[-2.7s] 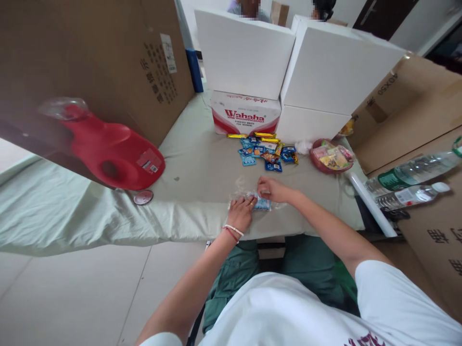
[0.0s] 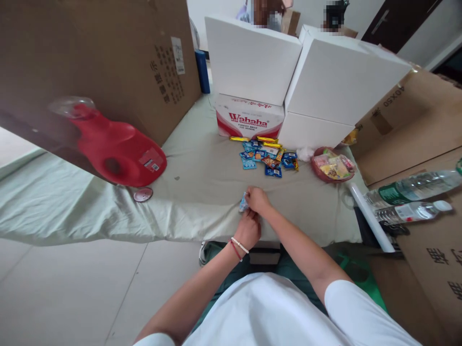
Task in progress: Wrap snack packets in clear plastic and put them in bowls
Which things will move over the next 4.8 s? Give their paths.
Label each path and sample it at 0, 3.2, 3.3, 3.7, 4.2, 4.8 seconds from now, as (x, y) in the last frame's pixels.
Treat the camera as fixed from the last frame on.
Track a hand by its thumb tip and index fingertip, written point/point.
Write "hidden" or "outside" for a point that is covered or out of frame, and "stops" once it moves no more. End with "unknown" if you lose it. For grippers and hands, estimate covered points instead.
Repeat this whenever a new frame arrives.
clear plastic sheet: hidden (281, 203) (279, 205) (273, 217) (273, 219) (267, 219)
left hand: (257, 223)/(261, 218) (243, 222)/(248, 223) (256, 221)/(260, 221) (276, 222)/(270, 215) (265, 218)/(265, 224) (267, 222)/(262, 226)
right hand: (247, 194)/(246, 196) (291, 200)/(290, 201) unknown

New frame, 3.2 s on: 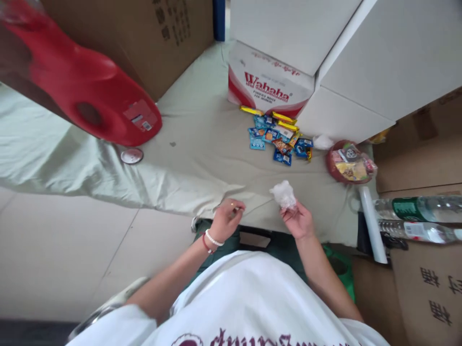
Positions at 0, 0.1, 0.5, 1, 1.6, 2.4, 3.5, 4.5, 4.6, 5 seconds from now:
clear plastic sheet: (284, 195) (282, 198) (273, 210) (273, 212) (267, 211) (268, 214) (265, 214) (261, 211) (260, 210) (257, 208)
left hand: (240, 209)/(245, 210) (254, 211)/(259, 211) (276, 216)/(271, 206) (265, 211)/(263, 215) (266, 215)/(259, 217) (263, 211)/(260, 215) (255, 204)/(248, 206) (253, 210)/(253, 209) (248, 209)/(243, 207) (234, 207)/(231, 202)

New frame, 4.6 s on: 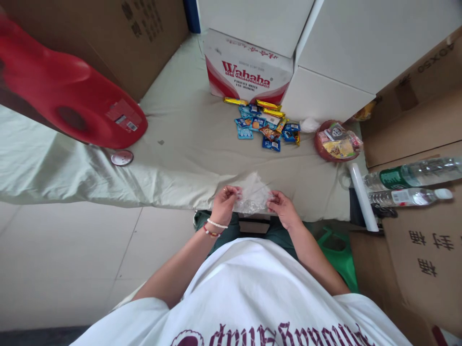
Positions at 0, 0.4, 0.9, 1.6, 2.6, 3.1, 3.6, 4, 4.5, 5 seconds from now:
clear plastic sheet: (253, 194) (250, 193) (253, 188) (255, 182) (259, 182) (262, 181) (257, 181) stops
left hand: (241, 194)/(237, 194) (227, 194)/(224, 190) (242, 190)/(237, 192) (253, 192)/(246, 192) (240, 183)/(245, 178) (234, 186)/(240, 172) (234, 189)/(239, 173) (232, 187)/(237, 177) (234, 193)/(232, 189) (238, 172)/(239, 168)
right hand: (265, 203)/(269, 195) (271, 200)/(273, 195) (243, 199)/(244, 193) (265, 182)/(262, 185) unknown

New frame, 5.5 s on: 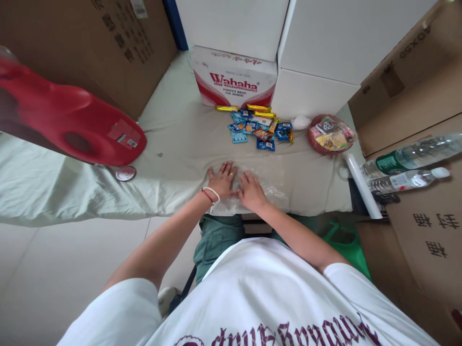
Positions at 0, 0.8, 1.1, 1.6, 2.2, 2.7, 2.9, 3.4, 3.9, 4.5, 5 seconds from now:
brown snack packet: (263, 136) (263, 136) (263, 136) (263, 134) (248, 179) (262, 172) (254, 172) (246, 182) (246, 182) hidden hidden
dark blue snack packet: (266, 145) (266, 145) (266, 145) (266, 145) (266, 145) (266, 145) (266, 145) (264, 144) (273, 153) (244, 183) (242, 183)
left hand: (238, 189)/(237, 167) (245, 177)/(246, 169) (235, 179)/(231, 165) (239, 182)/(234, 167) (236, 179)/(234, 167) (236, 179)/(230, 163) (235, 178)/(231, 164) stops
right hand: (240, 188)/(239, 176) (232, 201)/(231, 183) (240, 192)/(235, 184) (264, 140)/(266, 132) (248, 172)/(252, 178) (262, 177)/(258, 169) (254, 179)/(251, 168) (265, 151)/(264, 138) (271, 158)/(272, 150) (247, 190)/(239, 175) (245, 190)/(236, 174)

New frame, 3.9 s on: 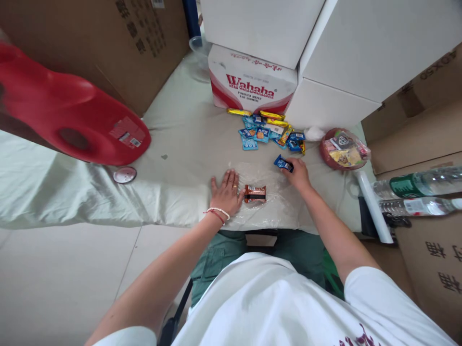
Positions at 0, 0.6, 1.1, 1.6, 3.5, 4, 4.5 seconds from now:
clear plastic sheet: (258, 197) (258, 197) (258, 197) (255, 199) (250, 190) (254, 191) (259, 190)
dark blue snack packet: (284, 164) (252, 194) (250, 194) (253, 195) (251, 188) (251, 189) (256, 187)
left hand: (243, 189)/(239, 173) (243, 189)/(239, 173) (240, 189)/(239, 174) (226, 200)/(235, 189) (245, 207)/(257, 202) (234, 183)/(230, 183) (253, 190)/(258, 191)
right hand: (281, 169)/(283, 161) (255, 203)/(248, 186) (253, 202)/(245, 184) (273, 228)/(268, 223) unknown

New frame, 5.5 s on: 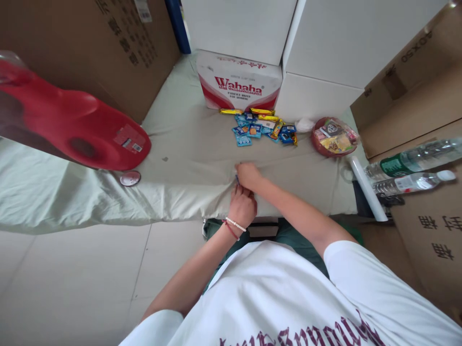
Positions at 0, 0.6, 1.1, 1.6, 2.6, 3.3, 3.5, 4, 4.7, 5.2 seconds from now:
clear plastic sheet: (238, 179) (307, 154) (365, 133) (345, 139) hidden hidden hidden hidden hidden hidden
dark blue snack packet: (238, 179) (307, 154) (365, 133) (345, 139) hidden hidden hidden hidden hidden hidden
red bowl of snacks: (334, 137) (334, 137) (334, 137) (334, 137) (333, 134) (350, 136) (353, 133) (353, 125) stops
roll of plastic wrap: (368, 189) (368, 189) (368, 189) (368, 189) (368, 189) (368, 189) (368, 189) (368, 189) (346, 177) (365, 177)
left hand: (252, 199)/(254, 198) (230, 200)/(235, 199) (231, 195)/(233, 192) stops
right hand: (236, 171)/(234, 174) (247, 178)/(240, 177) (359, 129)/(363, 123) (346, 141)/(346, 137) (319, 152)/(324, 149) (340, 148)/(342, 150) (344, 146)/(346, 147) (344, 140)/(349, 136) (343, 186)/(348, 177) (361, 186)/(369, 178)

